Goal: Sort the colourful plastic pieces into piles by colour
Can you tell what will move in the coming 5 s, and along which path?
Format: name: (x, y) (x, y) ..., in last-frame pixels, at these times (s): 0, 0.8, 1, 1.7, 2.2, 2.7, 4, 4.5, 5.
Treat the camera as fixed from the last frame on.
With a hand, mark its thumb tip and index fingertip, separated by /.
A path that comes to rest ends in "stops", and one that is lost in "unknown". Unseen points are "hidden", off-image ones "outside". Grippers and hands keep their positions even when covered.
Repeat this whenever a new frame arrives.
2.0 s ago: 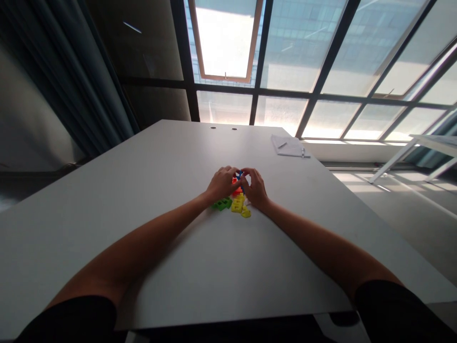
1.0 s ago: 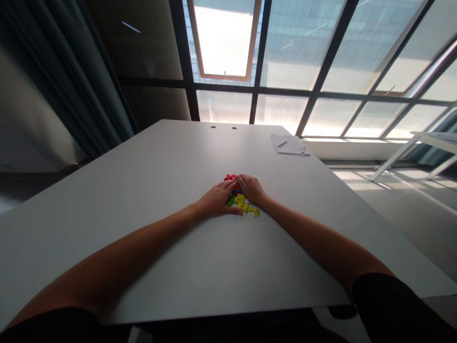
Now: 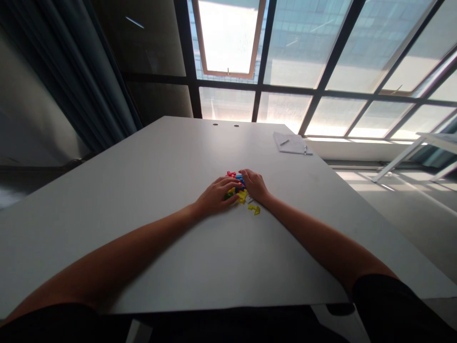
left hand: (239, 197)/(244, 187) (241, 203)/(242, 185) (239, 197)/(242, 188) (237, 190)/(233, 173) (236, 191)/(233, 175) (239, 194)/(240, 178) (260, 204)/(263, 195) (256, 208)/(262, 194) (251, 207)/(261, 200)
right hand: (242, 170)/(237, 175) (243, 169)/(236, 174) (245, 167)/(238, 173) (241, 169)/(235, 171) (244, 166)/(240, 173) (245, 165)/(240, 173) (259, 161)/(255, 164) stops

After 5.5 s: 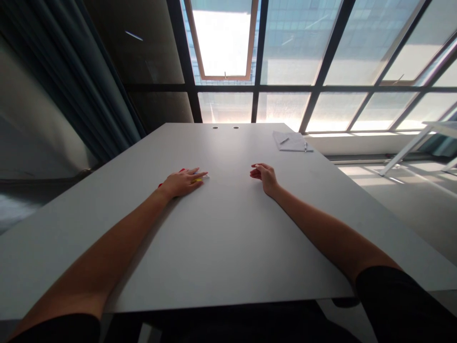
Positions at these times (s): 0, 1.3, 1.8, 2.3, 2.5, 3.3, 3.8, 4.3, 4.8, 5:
pile of colourful plastic pieces: (186, 180) (164, 179) (155, 179) (155, 179) (155, 179) (155, 179) (155, 179) (161, 181) (176, 186) (201, 192)
left hand: (202, 182)/(206, 173) (185, 161)/(177, 157) (227, 209)/(227, 187) (229, 213)/(232, 193) (230, 211)/(232, 192) (192, 180)/(191, 164) (179, 172)/(176, 163) (179, 175)/(176, 166) (191, 184)/(191, 172) (213, 194)/(215, 179)
right hand: (254, 165)/(252, 167) (248, 173)/(245, 175) (244, 183)/(240, 165) (246, 203)/(248, 184) stops

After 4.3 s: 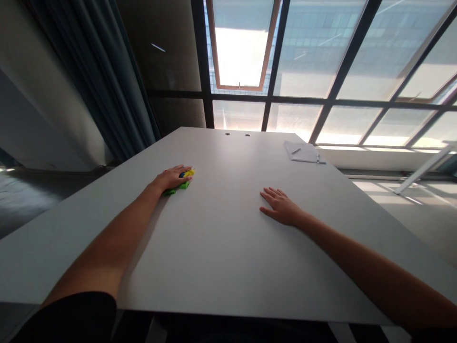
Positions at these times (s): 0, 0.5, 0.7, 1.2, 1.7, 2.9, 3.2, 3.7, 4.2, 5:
pile of colourful plastic pieces: (177, 181) (191, 188) (215, 195) (250, 222) (245, 222) stops
red plastic piece: hidden hidden hidden hidden hidden (240, 202) (240, 202) (241, 199) (237, 172) (234, 161)
left hand: (192, 177)/(189, 168) (203, 187)/(204, 175) (225, 198)/(227, 183) (261, 233)/(268, 214) (247, 199)/(249, 194) (225, 195)/(216, 199) (224, 195)/(215, 200) (232, 201)/(238, 200) (233, 180)/(234, 170) (229, 178)/(232, 173)
right hand: (259, 209)/(258, 194) (259, 209)/(259, 193) (258, 208)/(257, 193) (264, 198)/(259, 190) (262, 201)/(258, 194) (264, 203)/(258, 202) stops

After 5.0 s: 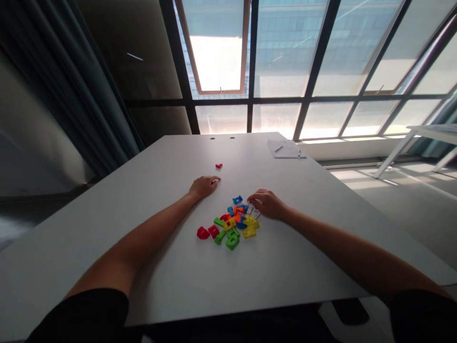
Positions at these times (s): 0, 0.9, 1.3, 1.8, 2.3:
red plastic piece: (226, 217) (224, 217) (221, 201) (217, 171) (218, 167)
left hand: (216, 182)/(219, 177) (218, 215)/(228, 217) (209, 201)/(222, 197) (215, 177)/(216, 169) (214, 174)/(213, 162)

